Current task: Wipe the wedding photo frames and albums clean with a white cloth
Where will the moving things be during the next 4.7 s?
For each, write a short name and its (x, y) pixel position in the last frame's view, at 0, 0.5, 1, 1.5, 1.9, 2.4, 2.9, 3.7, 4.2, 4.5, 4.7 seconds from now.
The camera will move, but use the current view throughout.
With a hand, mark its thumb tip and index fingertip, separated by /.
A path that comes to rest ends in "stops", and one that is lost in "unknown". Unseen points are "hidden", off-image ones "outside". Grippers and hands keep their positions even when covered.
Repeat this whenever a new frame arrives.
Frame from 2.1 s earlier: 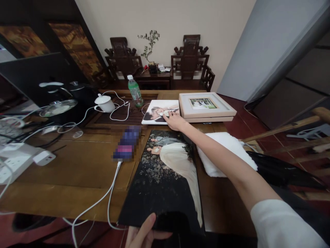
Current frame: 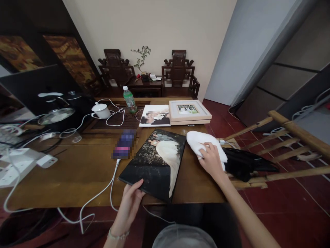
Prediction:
black wedding photo panel with bride in white gown: (157, 162) (172, 158) (175, 148) stops
folded white cloth: (205, 146) (235, 148) (208, 139) (202, 149) (202, 149) (202, 148) (202, 149) (201, 151) (196, 133) (200, 148) (203, 158)
left hand: (143, 179)/(141, 171) (147, 152)/(151, 152) (159, 147)/(153, 146) (160, 145)/(150, 144) (158, 145)/(148, 144) (158, 145)/(148, 142) (164, 150)/(160, 139) (159, 148)/(160, 140) stops
right hand: (200, 154)/(198, 155) (241, 140)/(246, 145) (218, 149)/(212, 153) (205, 164)/(195, 162) (204, 165)/(196, 164) (203, 164)/(195, 164) (205, 163)/(197, 163) (207, 166)/(196, 167) (199, 144)/(187, 141) (205, 162)/(195, 164) (210, 173)/(201, 178)

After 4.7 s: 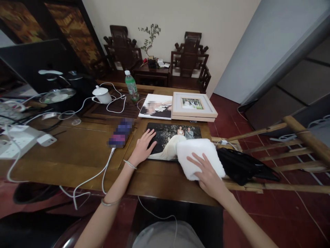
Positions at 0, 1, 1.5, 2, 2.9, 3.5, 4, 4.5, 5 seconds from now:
folded white cloth: (200, 158) (200, 157) (197, 142) (201, 162) (197, 158) (195, 137) (196, 145) (196, 147) (197, 140)
right hand: (204, 175)/(194, 178) (201, 176)/(192, 177) (197, 156)/(187, 152) (201, 180)/(191, 181) (200, 174)/(188, 173) (195, 147)/(184, 142) (197, 158)/(185, 153) (197, 162)/(186, 158) (198, 152)/(187, 146)

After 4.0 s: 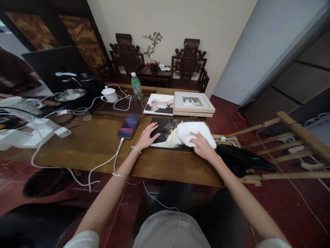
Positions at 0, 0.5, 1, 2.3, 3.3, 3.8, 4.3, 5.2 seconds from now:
folded white cloth: (196, 135) (197, 137) (197, 131) (198, 126) (197, 128) (196, 140) (196, 129) (199, 138)
right hand: (198, 146)/(187, 142) (198, 150)/(187, 146) (198, 141)/(188, 137) (198, 135)/(189, 130) (197, 138)/(187, 134) (199, 153)/(188, 150) (196, 140)/(186, 135) (202, 151)/(191, 148)

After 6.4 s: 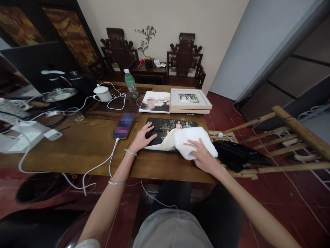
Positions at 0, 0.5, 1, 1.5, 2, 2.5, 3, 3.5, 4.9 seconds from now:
folded white cloth: (194, 142) (192, 125) (194, 139) (190, 128) (178, 128) (176, 139) (186, 123) (177, 144) (168, 122)
right hand: (199, 158)/(188, 159) (192, 135)/(183, 131) (196, 154)/(185, 153) (189, 140)/(179, 137) (178, 139)/(168, 136) (175, 153)/(165, 152) (183, 133)/(174, 127) (179, 158)/(167, 159) (163, 125)/(154, 120)

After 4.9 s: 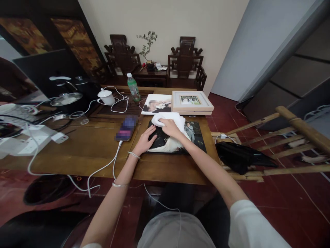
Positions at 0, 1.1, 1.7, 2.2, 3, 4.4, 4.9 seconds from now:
folded white cloth: (170, 125) (196, 142) (195, 135) (196, 130) (197, 147) (197, 127) (198, 144)
right hand: (166, 127)/(157, 122) (202, 159)/(190, 158) (197, 149)/(185, 145) (199, 146)/(187, 143) (202, 163)/(191, 164) (196, 139)/(186, 134) (199, 160)/(190, 159)

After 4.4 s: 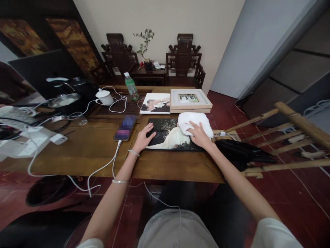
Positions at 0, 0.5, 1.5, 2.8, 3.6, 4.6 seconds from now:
folded white cloth: (195, 125) (196, 142) (193, 132) (181, 127) (174, 121) (166, 129)
left hand: (156, 133)/(155, 126) (156, 133)/(156, 125) (154, 132)/(156, 125) (154, 133)/(156, 125) (153, 132)/(156, 124) (149, 127)/(151, 120)
right hand: (195, 137)/(184, 132) (198, 157)/(189, 157) (191, 142)/(186, 141) (177, 139)/(170, 136) (167, 127)/(162, 123) (160, 142)/(154, 139)

